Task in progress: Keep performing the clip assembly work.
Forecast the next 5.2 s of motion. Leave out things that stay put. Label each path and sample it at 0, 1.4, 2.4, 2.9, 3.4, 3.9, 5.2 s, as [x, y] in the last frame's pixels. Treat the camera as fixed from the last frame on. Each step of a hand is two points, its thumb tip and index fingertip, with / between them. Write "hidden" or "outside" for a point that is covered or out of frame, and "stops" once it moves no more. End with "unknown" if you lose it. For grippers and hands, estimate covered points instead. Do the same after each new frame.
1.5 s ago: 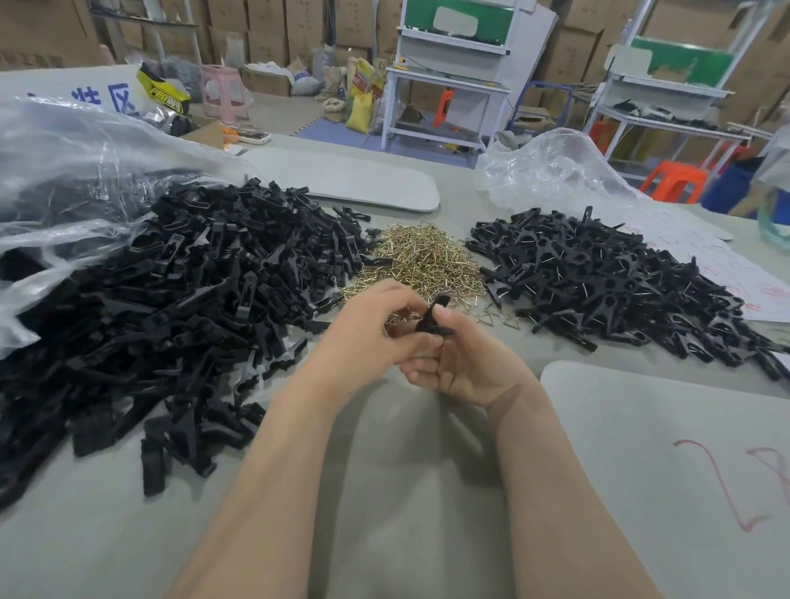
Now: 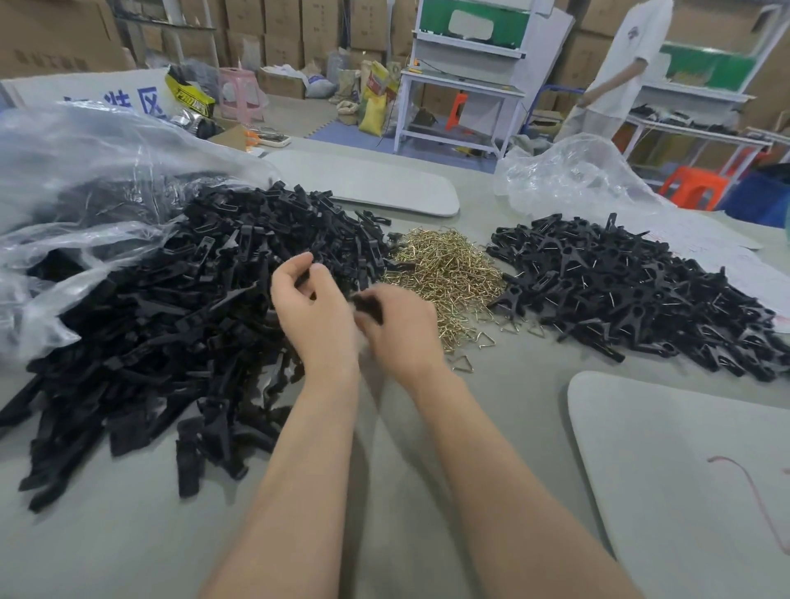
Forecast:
black plastic clip half: hidden [415, 308] [421, 306] [426, 300] [380, 265] [389, 272] [400, 267]
black plastic clip half: [368, 306] hidden [430, 309] [441, 313] hidden hidden hidden
left hand: [311, 266]/[308, 251] [408, 295]/[403, 278] [415, 300]/[411, 280] [429, 291]/[429, 286] [377, 278]/[381, 277] [386, 281]/[393, 284] [405, 292]/[404, 290]
right hand: [353, 304]/[356, 299] [447, 287]/[436, 314] [433, 305]/[431, 295] [438, 304]/[431, 296] [393, 345]/[393, 338] [411, 325]/[414, 315] [460, 308]/[445, 303]

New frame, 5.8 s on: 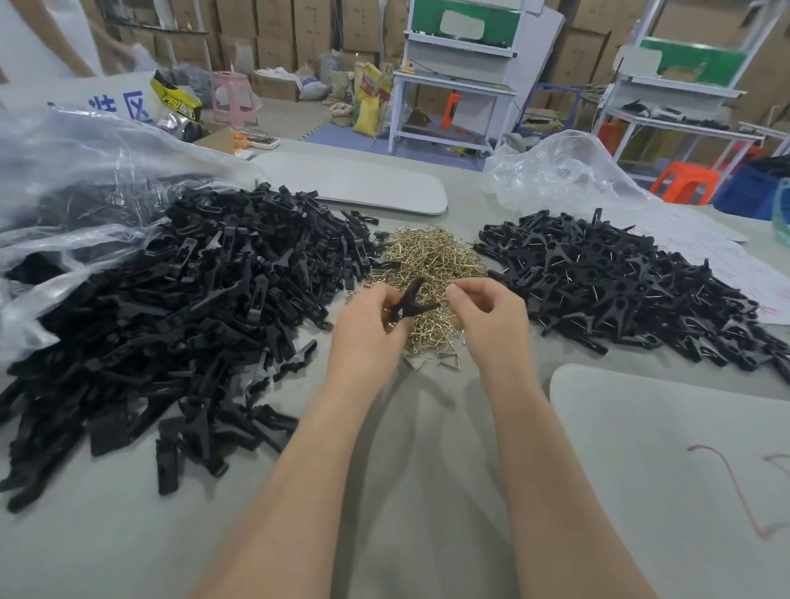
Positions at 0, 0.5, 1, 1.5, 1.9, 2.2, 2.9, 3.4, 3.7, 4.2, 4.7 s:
black plastic clip half: [406, 300] [418, 307] [421, 316] [420, 317] [424, 318] [435, 317] [437, 317] [412, 335] [391, 307] [376, 291] [378, 293]
brass wire spring: [447, 294] [442, 300] [442, 307] [440, 310] [439, 312] hidden hidden hidden hidden hidden hidden
left hand: [409, 314]/[407, 302] [410, 320]/[414, 300] [414, 328]/[418, 315] [412, 325]/[417, 311] [420, 333]/[425, 319] [431, 336]/[439, 321] [442, 333]/[446, 307] [423, 351]/[409, 339] [399, 320]/[390, 312] [385, 302]/[373, 296] [387, 306]/[375, 299]
right hand: [447, 286]/[447, 285] [445, 293]/[447, 302] [445, 304]/[444, 313] [441, 306]/[442, 314] [435, 311]/[446, 317] [448, 310]/[416, 329] [447, 307]/[414, 318] [434, 319]/[435, 333] [442, 309]/[438, 302] [402, 356]/[416, 353] [406, 330]/[411, 337]

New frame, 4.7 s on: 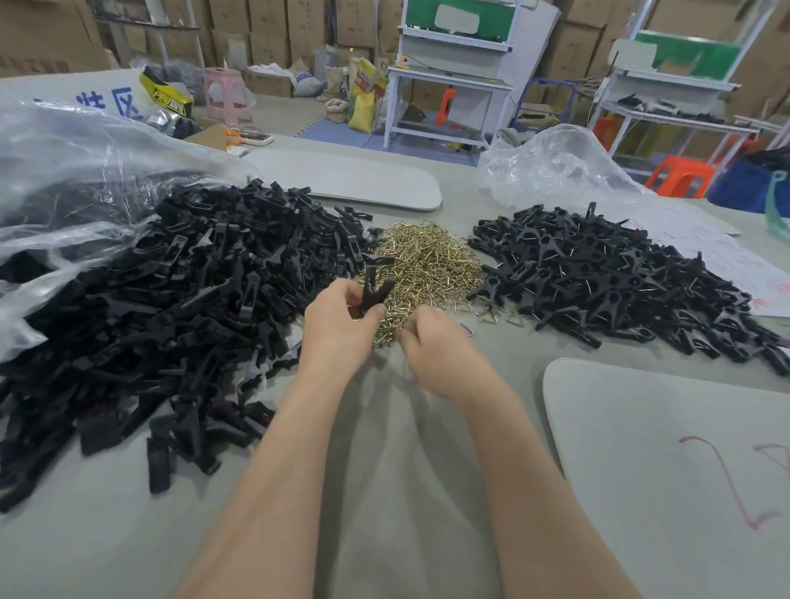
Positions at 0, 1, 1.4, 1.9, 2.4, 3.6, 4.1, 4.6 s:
black plastic clip half: [372, 289] [403, 309] [404, 311] [407, 313] [441, 322] hidden hidden hidden
left hand: [381, 302]/[369, 295] [403, 323]/[404, 308] [405, 324]/[404, 307] [406, 327]/[408, 307] [442, 335]/[443, 314] [265, 254]/[260, 233] [282, 260]/[276, 242] [301, 252]/[312, 264]
right hand: [400, 326]/[405, 333] [423, 293]/[428, 303] [426, 291]/[426, 307] [416, 301]/[420, 312] [441, 301]/[411, 322] [300, 308]/[301, 302] [320, 304]/[319, 300] [354, 287]/[344, 260]

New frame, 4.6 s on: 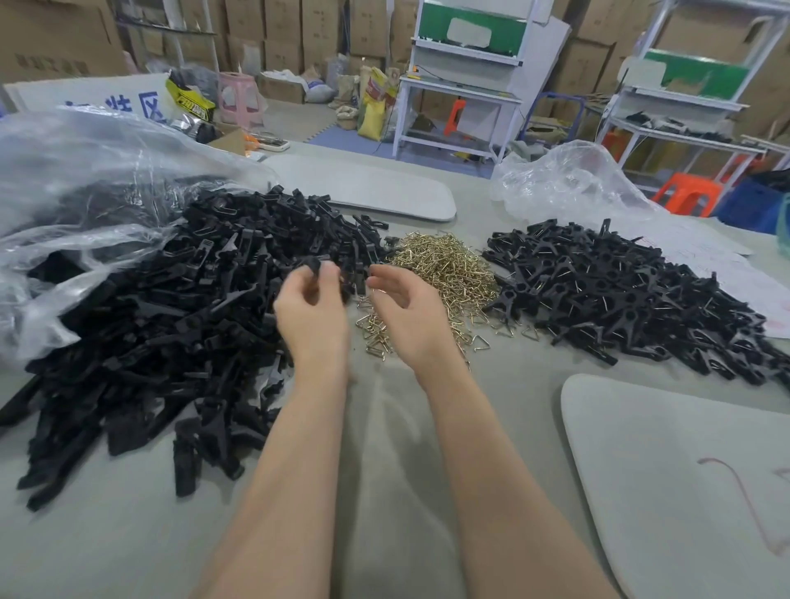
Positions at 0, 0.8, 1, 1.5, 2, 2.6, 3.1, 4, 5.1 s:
black plastic clip half: [314, 268] [377, 273] [413, 285] [416, 292] [421, 302] [420, 296] [423, 293] [403, 283] [395, 269]
black plastic clip half: hidden [410, 302] [443, 312] [424, 300] [438, 291] [439, 291] [434, 294] hidden hidden
left hand: [325, 260]/[335, 272] [375, 285]/[370, 268] [408, 299]/[411, 284] [413, 307]/[423, 291] [411, 292]/[422, 297] [422, 300]/[430, 301] [423, 295]/[439, 304] [395, 289]/[398, 288] [394, 282]/[396, 287]
right hand: [375, 295]/[365, 269] [415, 304]/[416, 299] [442, 305]/[441, 294] [431, 305]/[426, 289] [439, 299]/[436, 276] [443, 301]/[441, 284] [440, 301]/[435, 284] [425, 339]/[444, 317] [455, 306]/[449, 300]

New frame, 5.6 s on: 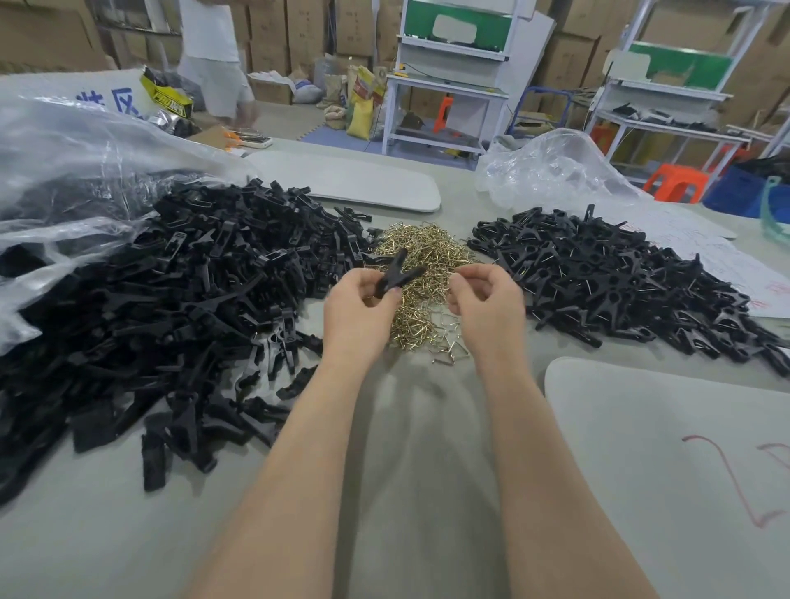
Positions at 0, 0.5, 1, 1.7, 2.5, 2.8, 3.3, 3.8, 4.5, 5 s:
black plastic clip half: [396, 275] [426, 301] [426, 307] [446, 304] [432, 295] hidden hidden hidden hidden hidden
black plastic clip half: hidden hidden hidden hidden hidden hidden hidden [403, 270] [388, 286] [392, 291]
black plastic clip half: hidden hidden hidden hidden hidden [359, 314] [348, 338] [415, 274] [397, 285] [429, 277]
left hand: [396, 287]/[389, 275] [417, 307]/[420, 286] [418, 313]/[420, 292] [446, 317]/[444, 298] [424, 322]/[421, 281] [311, 239]/[314, 230] [298, 248]/[304, 234] [404, 279]/[406, 278] [383, 278]/[393, 281] [391, 286]/[395, 278]
right hand: [453, 275]/[452, 269] [450, 285]/[461, 277] [448, 294]/[461, 287] [452, 283]/[415, 309] [441, 288]/[445, 273] [394, 295]/[411, 251] [338, 337]/[337, 320] [410, 284]/[418, 270] [395, 299]/[383, 279] [439, 289]/[418, 262]

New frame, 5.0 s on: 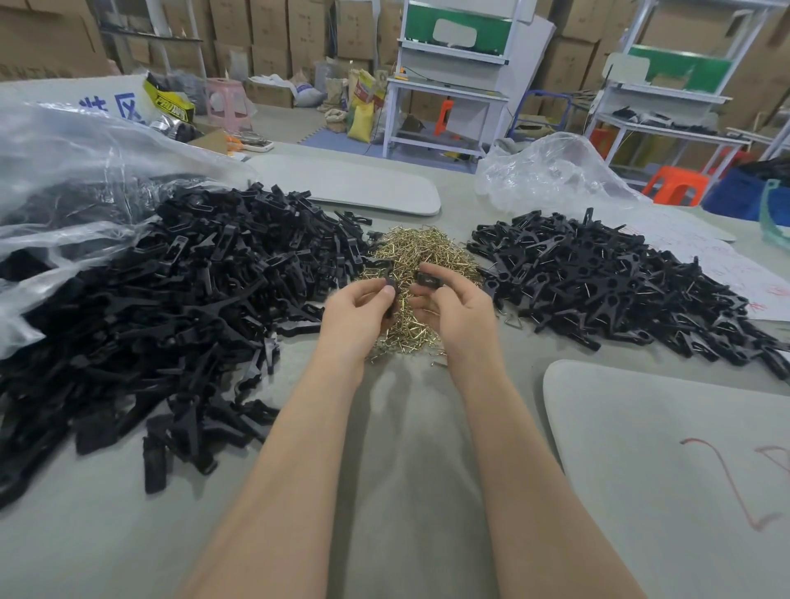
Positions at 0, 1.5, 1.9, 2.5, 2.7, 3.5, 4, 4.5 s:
black plastic clip half: [391, 294] [400, 281] [400, 279] [329, 226] hidden hidden hidden hidden
left hand: [390, 289]/[393, 281] [402, 290]/[400, 282] [402, 291]/[399, 284] [336, 238]/[321, 220] [288, 224]/[269, 205] [401, 295]/[402, 287] stops
right hand: [437, 292]/[416, 265] [421, 288]/[413, 274] [420, 288]/[412, 274] [365, 288]/[377, 290] [303, 303]/[296, 282] [421, 295]/[416, 288] [418, 296]/[411, 282] [423, 293]/[418, 285]

